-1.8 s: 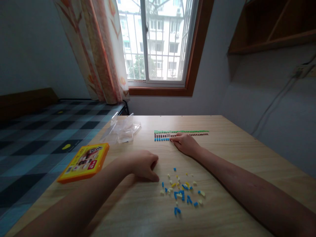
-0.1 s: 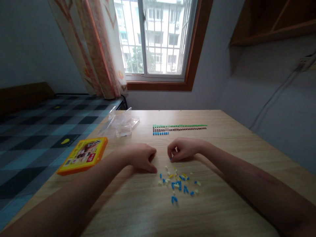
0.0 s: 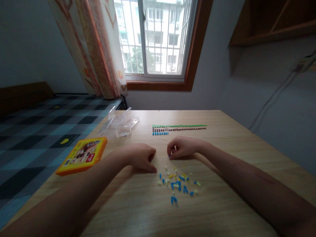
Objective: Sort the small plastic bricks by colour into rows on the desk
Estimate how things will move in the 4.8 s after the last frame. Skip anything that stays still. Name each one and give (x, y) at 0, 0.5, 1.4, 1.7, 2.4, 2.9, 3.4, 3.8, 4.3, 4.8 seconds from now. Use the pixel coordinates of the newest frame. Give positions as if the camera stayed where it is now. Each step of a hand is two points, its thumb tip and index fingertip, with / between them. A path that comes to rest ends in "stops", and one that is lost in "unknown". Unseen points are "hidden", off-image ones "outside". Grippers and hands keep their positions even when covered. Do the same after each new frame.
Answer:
small blue brick: (170, 157) (175, 136) (169, 133) stops
left hand: (155, 172)/(149, 163) (155, 172)/(148, 163) (155, 173)/(148, 163) (155, 173)/(148, 164) (164, 173)/(151, 163) (156, 172)/(149, 163) (154, 166)/(149, 162) (156, 165)/(149, 162) (156, 163)/(148, 160) (157, 159)/(149, 160)
right hand: (171, 159)/(170, 157) (176, 137)/(175, 133) (173, 135)/(169, 135) (173, 135)/(169, 135) (168, 154)/(167, 154) (168, 151)/(167, 152) (168, 149)/(167, 151) (168, 145)/(167, 147) (171, 145)/(169, 147) (180, 158)/(177, 159)

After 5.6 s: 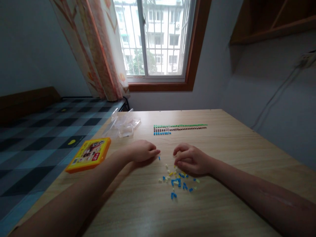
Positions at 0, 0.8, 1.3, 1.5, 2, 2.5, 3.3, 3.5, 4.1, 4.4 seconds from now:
small blue brick: hidden hidden hidden hidden hidden (162, 188) (161, 162) stops
left hand: (161, 152)/(152, 158) (156, 160)/(155, 163) (170, 187)/(171, 187) (170, 187)/(167, 188) (160, 190)/(157, 194) (147, 177)/(149, 181) (156, 161)/(158, 162) stops
right hand: (179, 165)/(176, 167) (182, 183)/(176, 184) (184, 178)/(178, 180) (184, 177)/(178, 179) (183, 186)/(175, 185) (177, 207)/(163, 191) (178, 164)/(169, 160) (182, 185)/(176, 185) (187, 185)/(181, 187) (186, 194)/(180, 196)

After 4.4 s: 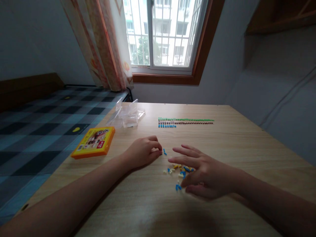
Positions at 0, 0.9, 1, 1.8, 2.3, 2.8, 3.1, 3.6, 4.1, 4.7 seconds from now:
small blue brick: (180, 188) (183, 178) (181, 178) (187, 143) (180, 127) (176, 126) stops
right hand: (190, 186)/(183, 187) (185, 180)/(181, 180) (184, 178)/(181, 178) (188, 143)/(187, 142) (181, 128)/(180, 128) (178, 126)/(177, 127) (178, 126)/(177, 126) (178, 126)/(177, 126) (178, 126)/(177, 124) (190, 143)/(184, 149)

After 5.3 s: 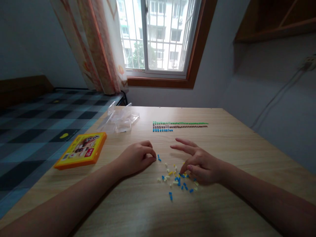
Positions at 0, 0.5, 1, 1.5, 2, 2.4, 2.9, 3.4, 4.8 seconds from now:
small blue brick: (181, 174) (172, 165) (164, 157) stops
left hand: (153, 158)/(156, 160) (154, 157)/(156, 159) (155, 157)/(153, 159) (155, 163)/(158, 165) (159, 170)/(169, 166) (157, 171)/(166, 173) (158, 172)/(166, 172) (159, 175)/(168, 173) (151, 153)/(160, 151)
right hand: (188, 169)/(182, 175) (184, 162)/(176, 164) (183, 160)/(176, 162) (183, 168)/(176, 169) (182, 170)/(173, 168) (186, 174)/(178, 174) (185, 179)/(178, 178) (186, 185)/(177, 182) (190, 184)/(182, 183)

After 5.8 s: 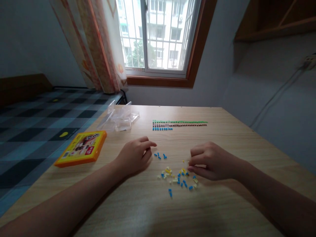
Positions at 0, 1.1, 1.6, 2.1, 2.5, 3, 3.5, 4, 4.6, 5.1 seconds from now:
small blue brick: (191, 188) (190, 189) (188, 149) (177, 152) (175, 152) (174, 134) (175, 134) (176, 132) (173, 130) (172, 129)
left hand: (149, 149)/(156, 148) (152, 150)/(155, 149) (154, 152)/(156, 148) (158, 159)/(159, 149) (163, 160)/(163, 150) (162, 140)/(157, 147) (157, 138)/(156, 147) stops
right hand: (191, 169)/(198, 172) (196, 188)/(198, 195) (190, 149)/(188, 150) (179, 151)/(177, 153) (177, 152)/(175, 154) (176, 134)/(173, 136) (176, 134)/(175, 135) (177, 132)/(175, 133) (176, 131)/(173, 131) (175, 131)/(173, 131)

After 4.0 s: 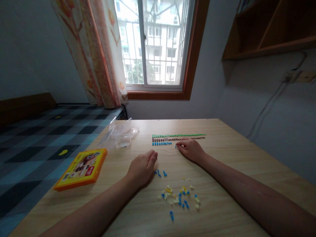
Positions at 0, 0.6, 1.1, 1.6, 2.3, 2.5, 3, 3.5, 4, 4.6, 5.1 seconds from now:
small blue brick: (164, 172) (164, 172) (164, 172) (164, 172) (164, 172) (164, 172) (164, 172) (170, 161) (175, 144) stops
right hand: (178, 146)/(176, 147) (176, 145)/(173, 145) (176, 145)/(173, 145) (176, 145)/(173, 144) (175, 145)/(172, 145) (175, 145)/(172, 145) (171, 166)/(167, 167) (175, 161)/(171, 163) (179, 145)/(174, 145) stops

